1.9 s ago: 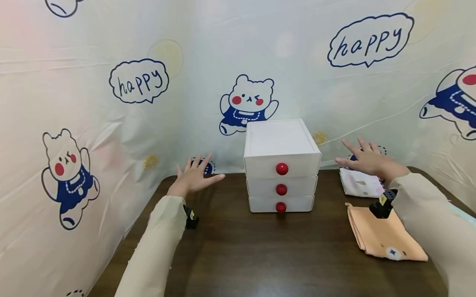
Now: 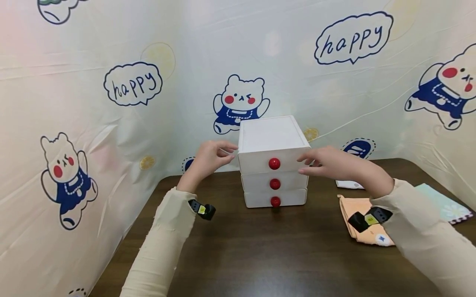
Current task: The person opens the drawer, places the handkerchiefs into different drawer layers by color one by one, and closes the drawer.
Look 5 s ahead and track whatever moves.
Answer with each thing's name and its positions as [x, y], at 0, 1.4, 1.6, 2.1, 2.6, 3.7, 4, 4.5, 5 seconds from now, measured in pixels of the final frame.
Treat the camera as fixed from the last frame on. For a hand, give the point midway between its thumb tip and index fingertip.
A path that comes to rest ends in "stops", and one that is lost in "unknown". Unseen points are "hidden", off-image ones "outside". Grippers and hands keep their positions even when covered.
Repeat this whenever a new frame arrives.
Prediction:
white drawer with red knob: [274, 161] [274, 161] [273, 161] [274, 161] [274, 163] [276, 173] [276, 175] [277, 181] [278, 185]
right hand: [292, 168] [272, 171] [271, 170] [269, 170] [271, 173] [270, 187] [271, 190] [273, 198] [276, 204]

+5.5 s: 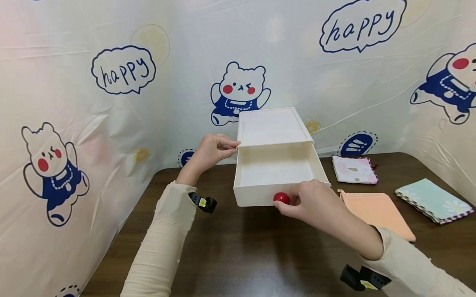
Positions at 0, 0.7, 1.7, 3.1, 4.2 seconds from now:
right hand: [276, 206] [276, 208] [296, 212] [346, 203] [374, 204]

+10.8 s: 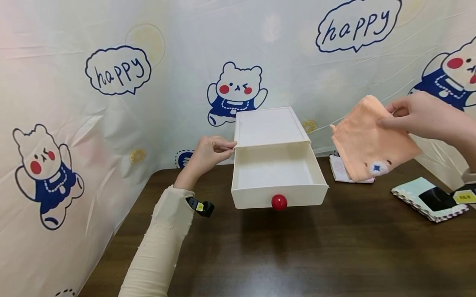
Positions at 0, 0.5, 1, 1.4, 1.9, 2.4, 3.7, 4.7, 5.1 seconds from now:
orange folded handkerchief: [373, 139] [362, 128] [335, 121] [316, 127] [294, 133] [277, 138] [269, 159] [280, 165] [281, 165]
right hand: [373, 121] [364, 106] [336, 101] [315, 108] [293, 118] [277, 124] [273, 151] [285, 160] [289, 157]

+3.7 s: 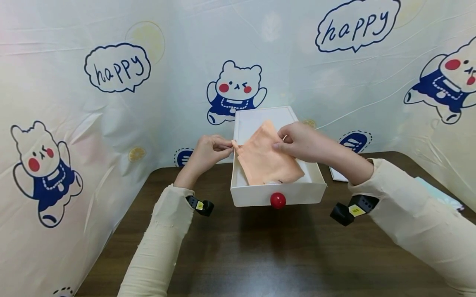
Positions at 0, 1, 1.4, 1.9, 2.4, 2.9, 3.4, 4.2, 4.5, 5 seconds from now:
orange folded handkerchief: [268, 158] [279, 164] [281, 164] [280, 167] stops
right hand: [272, 150] [284, 159] [288, 156] [292, 160] [293, 160] [297, 156] [306, 155] [318, 174] [314, 185] [306, 197]

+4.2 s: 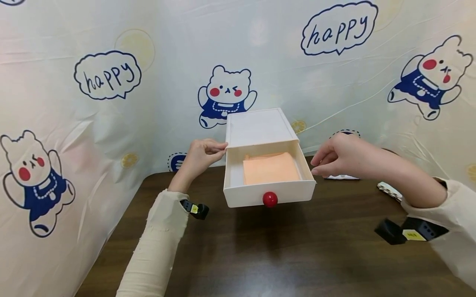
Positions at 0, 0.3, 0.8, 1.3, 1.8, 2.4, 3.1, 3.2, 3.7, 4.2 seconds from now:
white drawer with red knob: [269, 186] [269, 186] [269, 186] [269, 186] [269, 186] [268, 185] [267, 178] [267, 176] [266, 171] [266, 167]
right hand: [306, 172] [302, 182] [295, 194] [283, 205] [272, 209] [267, 207] [265, 196] [265, 194] [264, 187] [264, 180]

